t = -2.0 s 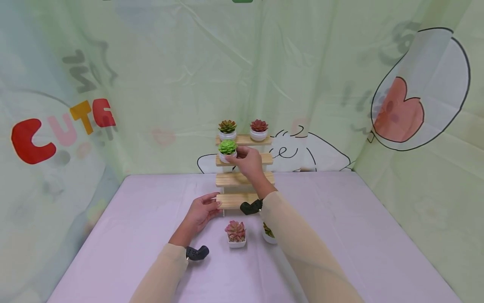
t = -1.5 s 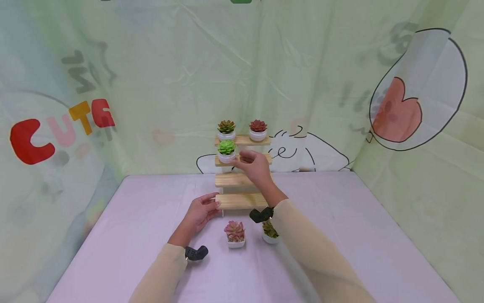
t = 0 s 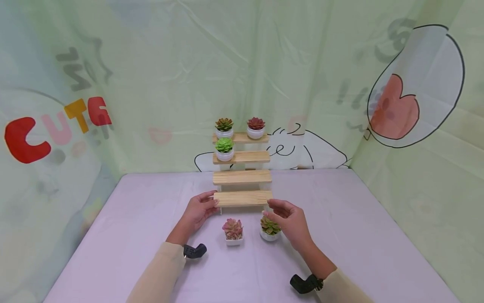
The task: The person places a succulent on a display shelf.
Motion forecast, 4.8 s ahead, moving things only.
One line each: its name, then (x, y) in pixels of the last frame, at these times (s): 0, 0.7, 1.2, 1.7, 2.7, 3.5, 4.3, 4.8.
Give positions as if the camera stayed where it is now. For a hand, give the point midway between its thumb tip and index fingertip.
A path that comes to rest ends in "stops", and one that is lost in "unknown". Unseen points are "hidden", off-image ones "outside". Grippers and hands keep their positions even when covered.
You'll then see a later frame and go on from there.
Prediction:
olive green succulent in round white pot: (270, 229) (270, 228) (271, 228) (270, 228) (268, 221) (263, 204) (260, 184) (260, 172)
right hand: (277, 206) (282, 224) (281, 228) (280, 228) (277, 219) (273, 204) (272, 185) (271, 172)

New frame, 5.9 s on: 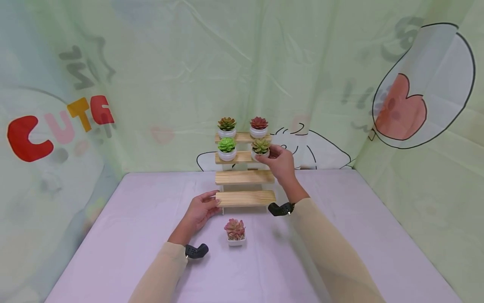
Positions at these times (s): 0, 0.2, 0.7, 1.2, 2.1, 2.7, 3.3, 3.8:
right hand: (271, 150) (271, 149) (272, 148) (273, 149) (275, 173) (259, 212) (249, 230) (246, 233)

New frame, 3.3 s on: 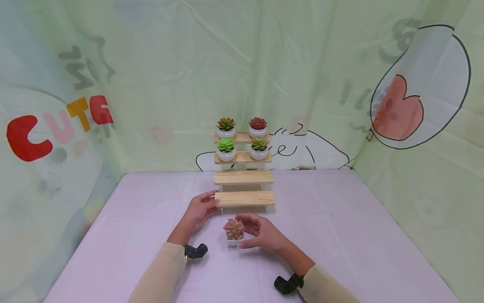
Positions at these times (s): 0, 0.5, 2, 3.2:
pink succulent in square white pot: (234, 232) (234, 233) (233, 201) (229, 170)
right hand: (249, 230) (246, 232) (247, 202) (243, 171)

